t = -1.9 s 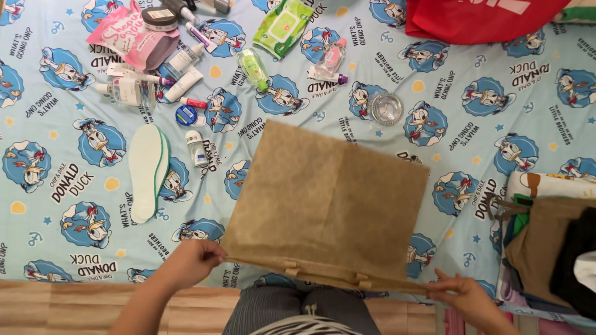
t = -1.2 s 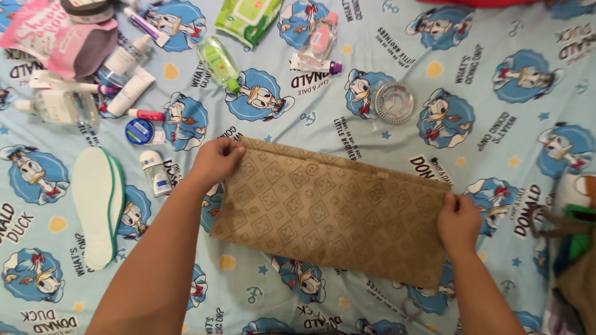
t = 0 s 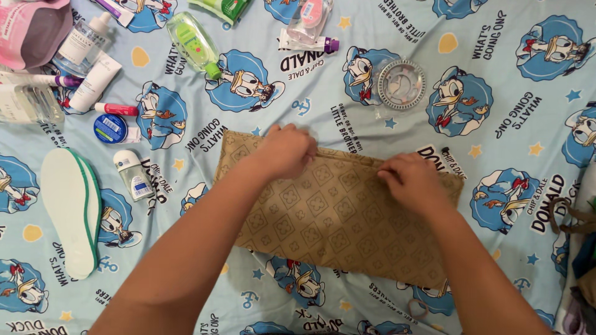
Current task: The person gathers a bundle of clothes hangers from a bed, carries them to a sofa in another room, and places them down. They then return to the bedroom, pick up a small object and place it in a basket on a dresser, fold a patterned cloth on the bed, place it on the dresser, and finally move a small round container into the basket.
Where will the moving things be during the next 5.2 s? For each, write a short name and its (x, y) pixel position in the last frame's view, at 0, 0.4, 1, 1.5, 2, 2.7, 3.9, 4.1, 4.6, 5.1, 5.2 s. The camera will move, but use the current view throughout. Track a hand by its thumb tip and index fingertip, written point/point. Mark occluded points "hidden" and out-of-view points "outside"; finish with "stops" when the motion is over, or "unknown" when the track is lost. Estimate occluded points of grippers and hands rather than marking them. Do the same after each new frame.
left hand: (303, 162)/(309, 160) (307, 165)/(312, 159) (319, 178)/(315, 167) (361, 175)/(365, 171) (366, 166)/(370, 161) (306, 162)/(307, 157) (311, 152)/(305, 147) (319, 165)/(319, 151) (291, 170)/(280, 141) (291, 188)/(274, 156) (328, 212)/(317, 179)
right hand: (382, 175)/(383, 170) (374, 181)/(379, 170) (375, 197)/(382, 185) (381, 202)/(381, 192) (378, 187)/(382, 173) (384, 180)/(385, 172) (319, 195)/(333, 162) (323, 195)/(337, 162) (351, 193)/(366, 162) (382, 211)/(410, 182) (357, 226)/(375, 198)

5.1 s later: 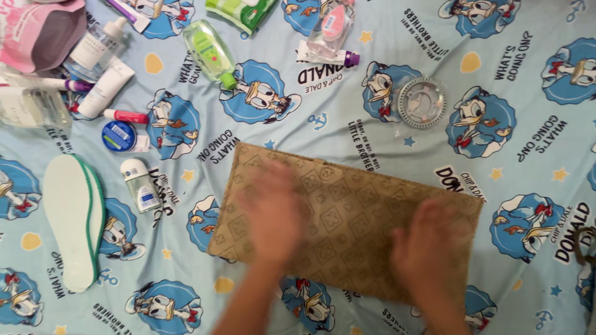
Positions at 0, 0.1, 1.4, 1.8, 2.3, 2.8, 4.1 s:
tan patterned cloth bag: (345, 229) (344, 227) (322, 219) (267, 212) (275, 223) (277, 229) (277, 212)
left hand: (301, 203)/(285, 170) (337, 230)/(328, 196) (326, 216)/(326, 192) (248, 246)/(229, 201) (218, 228)/(212, 202) (270, 228)/(257, 206) (230, 255)/(228, 241)
right hand: (392, 231)/(422, 204) (366, 246)/(386, 218) (369, 249)/(370, 225) (263, 227)/(257, 211) (316, 199)/(322, 170) (283, 221)/(271, 195) (320, 201)/(313, 179)

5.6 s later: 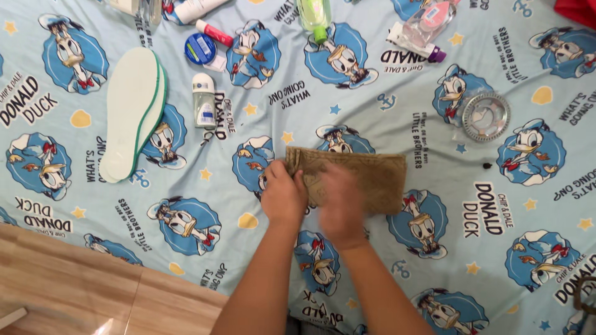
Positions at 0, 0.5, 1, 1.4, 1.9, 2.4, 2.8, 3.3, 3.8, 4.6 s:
tan patterned cloth bag: (349, 181) (342, 181) (349, 190) (352, 197) (359, 195) (361, 189) (361, 206) outside hidden hidden
left hand: (300, 172)/(283, 165) (308, 165)/(292, 156) (313, 196)/(314, 167) (302, 207)/(329, 196) (358, 191)/(351, 179) (367, 172)/(356, 148) (386, 188)/(371, 156) outside unknown
right hand: (338, 189)/(336, 171) (320, 213)/(348, 166) (311, 224)/(330, 179) (320, 235)/(327, 198) (359, 208)/(354, 198) (376, 194)/(372, 200) (390, 200)/(396, 197) outside unknown

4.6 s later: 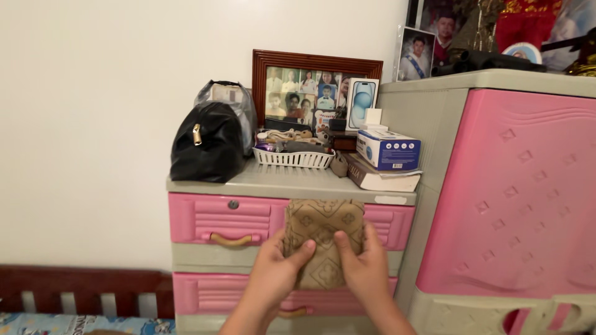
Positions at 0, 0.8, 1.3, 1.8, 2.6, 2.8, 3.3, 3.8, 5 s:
tan patterned cloth bag: (324, 244) (298, 101) (300, 103) (331, 83) (356, 96) (346, 93) (350, 80) (364, 93) (354, 99)
blue and white face mask box: (387, 149) (364, 128) (359, 93) (351, 116) (341, 114) stops
left hand: (311, 240)/(308, 220) (318, 119)/(324, 104) (330, 109)/(340, 104) (353, 87)/(362, 79) (365, 114)/(376, 84) (365, 105)/(365, 86) (372, 102)/(355, 88) (392, 97)/(389, 82) (372, 106)/(373, 104)
right hand: (339, 232)/(348, 220) (369, 144)/(394, 123) (384, 107)/(415, 85) (369, 139)/(408, 111) (381, 125)/(414, 102) (392, 108)/(411, 79) (418, 69)/(436, 40) (405, 118)/(407, 104) (394, 131)/(384, 113)

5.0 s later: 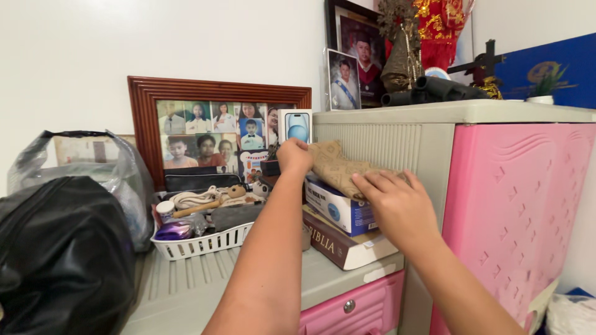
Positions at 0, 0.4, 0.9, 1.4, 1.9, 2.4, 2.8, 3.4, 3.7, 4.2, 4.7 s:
tan patterned cloth bag: (349, 169) (353, 183) stops
left hand: (307, 154)/(306, 152) (310, 140)/(296, 138) (269, 207)/(250, 163) unknown
right hand: (378, 198)/(360, 176) (393, 184)/(390, 145) (317, 247)/(335, 184) outside unknown

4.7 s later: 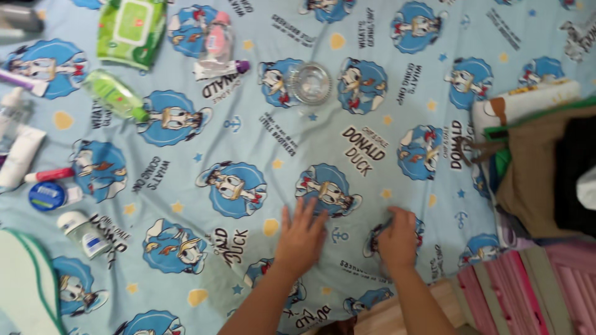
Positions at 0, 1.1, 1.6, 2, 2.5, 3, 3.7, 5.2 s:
small round clear container: (310, 84) (311, 82) (316, 99) (400, 178) (451, 268) outside hidden hidden
left hand: (323, 233)/(325, 212) (297, 170)/(298, 144) (296, 170)/(298, 145) (330, 203)/(334, 183) (398, 283)/(404, 271) outside unknown
right hand: (392, 229)/(390, 209) (317, 92)/(346, 73) (325, 104)/(335, 111) (412, 188)/(414, 192) (462, 287)/(463, 280) outside/(537, 326) unknown

